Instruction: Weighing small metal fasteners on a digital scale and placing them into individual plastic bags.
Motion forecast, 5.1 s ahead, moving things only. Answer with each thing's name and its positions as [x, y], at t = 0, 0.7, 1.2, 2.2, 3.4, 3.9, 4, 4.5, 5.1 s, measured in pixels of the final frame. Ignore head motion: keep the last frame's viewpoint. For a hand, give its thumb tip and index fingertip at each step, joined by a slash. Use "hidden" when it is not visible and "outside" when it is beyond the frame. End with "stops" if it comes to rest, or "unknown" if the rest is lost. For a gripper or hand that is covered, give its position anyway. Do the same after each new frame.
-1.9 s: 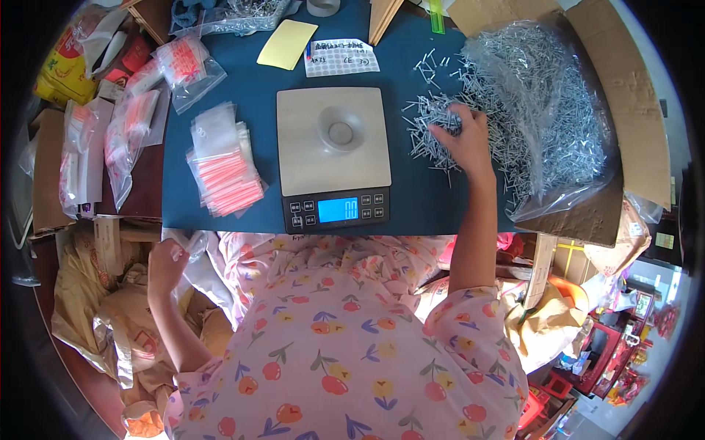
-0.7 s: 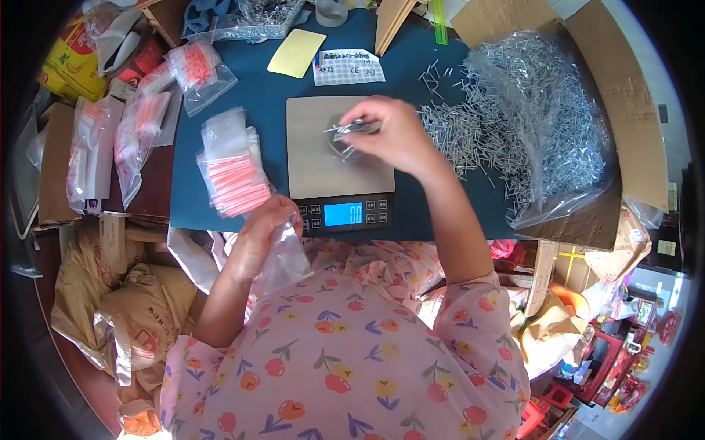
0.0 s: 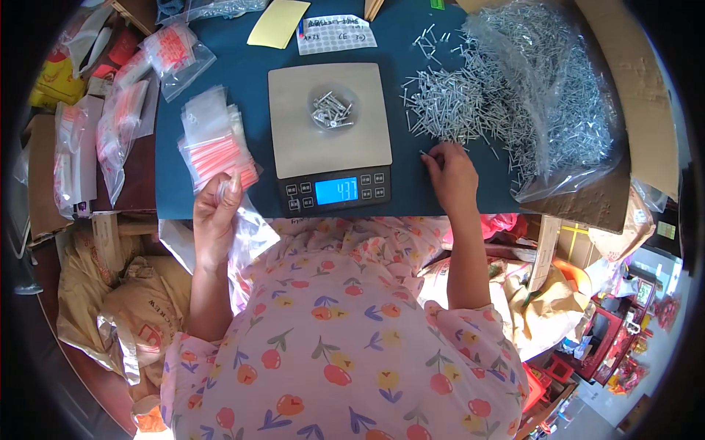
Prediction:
small clear zip bag with red strip: [251, 229] [250, 235] [260, 231] [315, 254] [308, 255] [326, 258] [324, 257] [304, 268] [330, 259]
left hand: [234, 179]/[238, 195] [240, 193]/[244, 194] [258, 192]/[262, 192] [313, 243]/[314, 235] [293, 216]/[279, 223] [319, 249]/[322, 242] [316, 248]/[315, 244] [316, 252]/[300, 250] [333, 247]/[330, 238]
right hand: [426, 158]/[435, 154] [444, 145]/[452, 140] [428, 114]/[432, 109] [328, 231]/[336, 226] [346, 250]/[350, 251] [362, 214]/[366, 212] [400, 185]/[406, 183] [459, 134]/[465, 134] [381, 91]/[383, 83]

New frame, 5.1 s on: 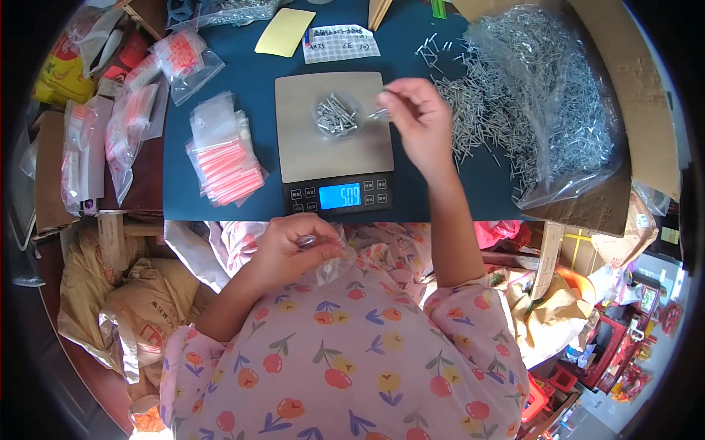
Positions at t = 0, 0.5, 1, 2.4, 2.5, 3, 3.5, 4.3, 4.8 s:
small translucent plastic cup: [337, 114] [337, 114] [337, 114] [341, 134] [344, 135] [356, 128] [361, 115] stops
small clear zip bag with red strip: [333, 262] [334, 246] [331, 257] [326, 161] [329, 162] [327, 152] [311, 137] [308, 132] [310, 131]
handful of silver fasteners: [336, 115] [336, 115] [336, 115] [334, 144] [338, 146] [323, 146] [312, 145] [310, 138] [311, 139]
left hand: [336, 251]/[333, 242] [334, 243]/[328, 227] [315, 260]/[302, 260] [320, 169]/[341, 157] [320, 170]/[341, 157] [308, 164]/[327, 154] [288, 135]/[289, 113] [246, 181]/[237, 156] [287, 179]/[290, 157]
right hand: [384, 99]/[386, 90] [349, 195]/[346, 202] [374, 201]/[380, 203] [363, 156]/[317, 111] [364, 157]/[321, 114] [372, 159]/[353, 111] [370, 147]/[385, 91] [295, 79]/[308, 76] [310, 94]/[310, 90]

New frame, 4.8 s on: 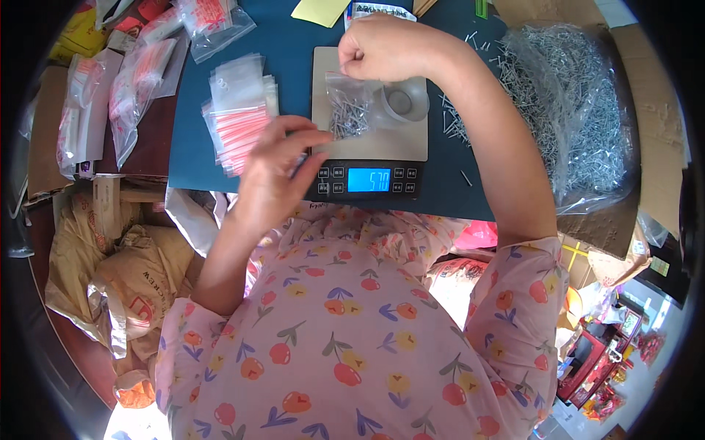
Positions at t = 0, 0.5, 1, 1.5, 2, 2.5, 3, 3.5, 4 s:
small clear zip bag with red strip: [348, 108] [352, 118] [350, 115] [350, 109] [347, 110] [381, 152] [362, 188] [358, 203] [354, 205]
handful of silver fasteners: [348, 117] [351, 123] [351, 119] [351, 118] [348, 120] [377, 156] hidden hidden hidden
left hand: [317, 156]/[325, 133] [339, 160]/[352, 136] [340, 162]/[353, 136] [292, 156]/[290, 126] [314, 96]/[294, 72] [344, 176]/[356, 168] [342, 206]/[350, 181] [347, 207]/[350, 198] [347, 212]/[342, 196]
right hand: [351, 70]/[350, 66] [356, 101]/[358, 90] [351, 91]/[354, 83] [501, 102]/[505, 94] [468, 120]/[466, 104] [411, 161]/[414, 137] [372, 207]/[386, 196] [360, 208]/[377, 199] [365, 213]/[376, 204]

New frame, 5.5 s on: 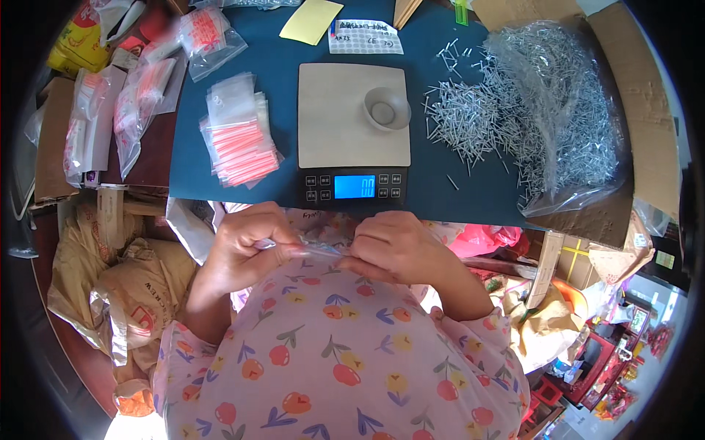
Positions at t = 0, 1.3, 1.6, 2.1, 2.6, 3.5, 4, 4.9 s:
small clear zip bag with red strip: hidden hidden [252, 232] [259, 223] [269, 224] [271, 214] [285, 212] [300, 120]
handful of silver fasteners: hidden [475, 103] [478, 104] [503, 101] [386, 103] [383, 110] stops
left hand: [297, 248]/[289, 248] [222, 208]/[221, 209] [256, 186]/[263, 198] [243, 165]/[267, 183] [254, 160]/[277, 180] [258, 160]/[279, 172] [259, 156]/[281, 160] [253, 94]/[268, 86]
right hand: [352, 259]/[366, 254] [467, 114]/[468, 95] [467, 115]/[471, 100] [493, 103]/[494, 94] [395, 100]/[390, 88] [364, 71]/[360, 60] [324, 36]/[320, 28] [293, 120]/[289, 108]

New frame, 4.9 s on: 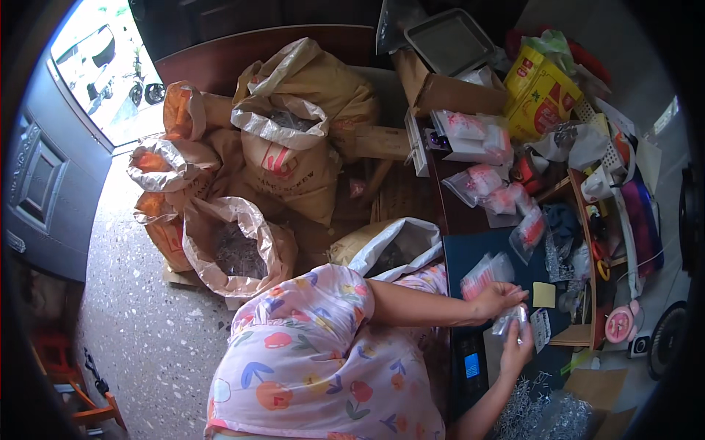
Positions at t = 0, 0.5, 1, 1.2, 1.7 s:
small clear zip bag with red strip: [511, 322] [538, 346] [483, 367] [462, 366] [442, 382]
left hand: [521, 293]/[523, 298] [510, 301]/[512, 308] [506, 339]/[512, 334] [461, 363]/[474, 364] [437, 367]/[447, 375]
right hand: [515, 320]/[515, 314] [534, 347]/[531, 342] [485, 366]/[486, 361] [459, 371]/[457, 372] [454, 386]/[460, 383]

